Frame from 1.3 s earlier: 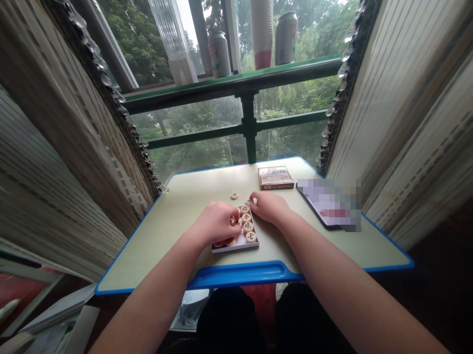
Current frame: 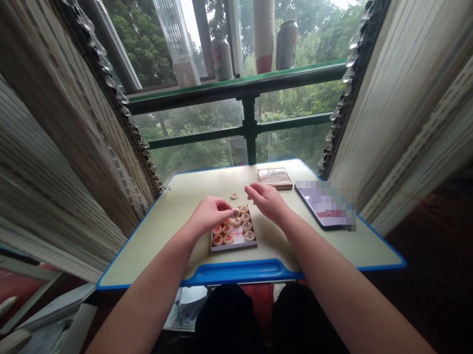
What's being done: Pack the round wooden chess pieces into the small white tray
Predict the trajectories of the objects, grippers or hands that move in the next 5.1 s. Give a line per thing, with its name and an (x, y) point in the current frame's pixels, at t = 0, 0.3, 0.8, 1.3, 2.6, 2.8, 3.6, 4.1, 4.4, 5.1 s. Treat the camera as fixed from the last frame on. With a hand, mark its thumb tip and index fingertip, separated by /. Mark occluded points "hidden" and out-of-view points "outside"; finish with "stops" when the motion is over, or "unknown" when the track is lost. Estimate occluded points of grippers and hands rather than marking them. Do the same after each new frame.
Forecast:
round wooden chess piece: hidden hidden hidden hidden hidden (241, 200) (244, 200) (245, 199) (235, 191) (235, 192)
left hand: (235, 212)/(235, 212) (234, 216)/(234, 218) (240, 218)/(235, 220) (240, 219)/(236, 220) (212, 205)/(220, 201) (212, 202)/(217, 200) (226, 199)/(230, 196) (228, 191)/(228, 185) (232, 191)/(236, 184) (234, 193)/(239, 191)
right hand: (245, 187)/(245, 196) (241, 193)/(245, 203) (241, 193)/(246, 203) (242, 196)/(246, 204) (245, 204)/(234, 200) (250, 202)/(236, 198) (249, 202)/(238, 201) (250, 199)/(240, 198) (237, 194)/(233, 191) (236, 191)/(237, 190)

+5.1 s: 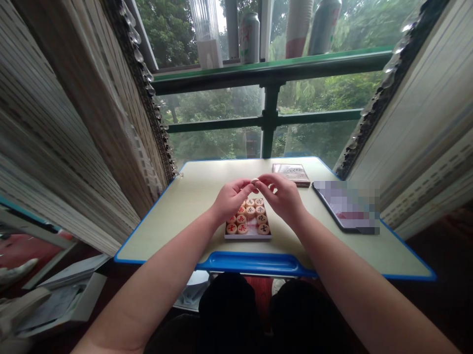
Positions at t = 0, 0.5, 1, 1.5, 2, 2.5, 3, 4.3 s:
round wooden chess piece: (255, 184) (254, 195) (254, 216) (255, 216) (259, 218) (262, 219) stops
round wooden chess piece: hidden hidden hidden hidden hidden (234, 192) (233, 190) (251, 216)
left hand: (255, 185)/(258, 184) (249, 188)/(252, 198) (245, 189)/(248, 195) (249, 190)/(251, 197) (249, 189)/(252, 197) (227, 192)/(237, 189) (228, 191)/(235, 189) (257, 225)/(257, 219)
right hand: (257, 183)/(257, 182) (254, 200)/(254, 194) (253, 224)/(256, 218) (254, 225)/(257, 220) (256, 222)/(260, 232) (262, 198)/(255, 203) (267, 189)/(261, 191) (265, 193)/(260, 195)

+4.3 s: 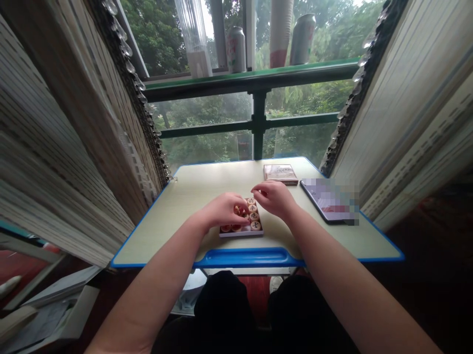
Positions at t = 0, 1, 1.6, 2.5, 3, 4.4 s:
round wooden chess piece: (203, 218) (203, 218) (203, 218) (203, 218) (203, 218) (244, 223)
left hand: (249, 222)/(248, 216) (246, 219)/(247, 215) (245, 210)/(246, 209) (220, 200)/(216, 197) (205, 209)/(213, 204) (251, 229)/(245, 222)
right hand: (255, 191)/(251, 195) (254, 192)/(250, 195) (255, 190)/(251, 193) (249, 194)/(246, 193) (243, 201)/(242, 198) (249, 195)/(248, 194)

